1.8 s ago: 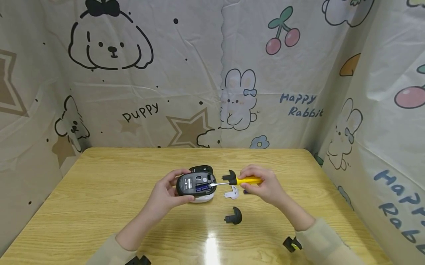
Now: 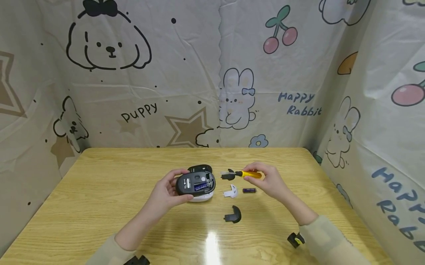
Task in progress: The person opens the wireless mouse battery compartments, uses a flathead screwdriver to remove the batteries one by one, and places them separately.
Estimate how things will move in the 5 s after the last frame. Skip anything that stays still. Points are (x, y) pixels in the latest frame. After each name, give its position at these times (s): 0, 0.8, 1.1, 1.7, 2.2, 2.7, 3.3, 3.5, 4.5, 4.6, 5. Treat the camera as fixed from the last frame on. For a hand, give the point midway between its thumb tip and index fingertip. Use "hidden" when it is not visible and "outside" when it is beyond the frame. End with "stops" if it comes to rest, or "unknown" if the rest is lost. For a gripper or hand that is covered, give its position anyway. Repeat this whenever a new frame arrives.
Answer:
yellow-handled flathead screwdriver: (241, 174) (255, 164) (258, 163) (262, 163) (263, 167) stops
right hand: (242, 174) (256, 165) (259, 163) (263, 164) (264, 166) (263, 168) (264, 168) (264, 168) (263, 156) (263, 155) (260, 152)

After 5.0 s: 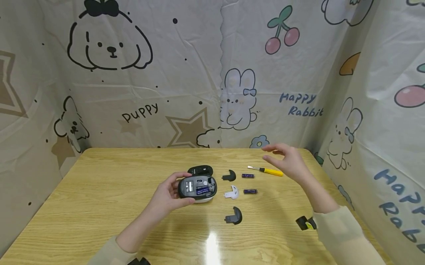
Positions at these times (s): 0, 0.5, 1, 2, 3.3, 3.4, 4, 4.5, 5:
dark gray wireless mouse: (197, 188) (198, 187) (201, 187) (205, 188) (205, 188) (205, 188) (204, 189) (201, 191) (197, 196)
purple AA battery: (203, 190) (204, 189) (207, 189) (212, 191) (212, 192) (212, 192) (216, 192) (228, 191) (239, 190)
left hand: (194, 185) (195, 185) (197, 185) (201, 186) (201, 187) (201, 187) (200, 187) (197, 190) (193, 195)
right hand: (261, 153) (254, 156) (241, 169) (219, 189) (219, 190) (220, 189) (226, 189) (236, 189) (246, 189)

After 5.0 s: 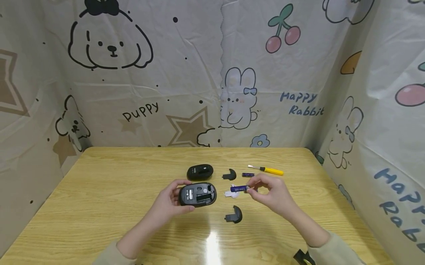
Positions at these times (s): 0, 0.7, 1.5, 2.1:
dark gray wireless mouse: (197, 195) (197, 205) (197, 217) (197, 218)
purple AA battery: (238, 188) (250, 197) (254, 206) (255, 209)
left hand: (193, 194) (193, 203) (195, 215) (195, 216)
right hand: (246, 188) (256, 194) (258, 202) (261, 205)

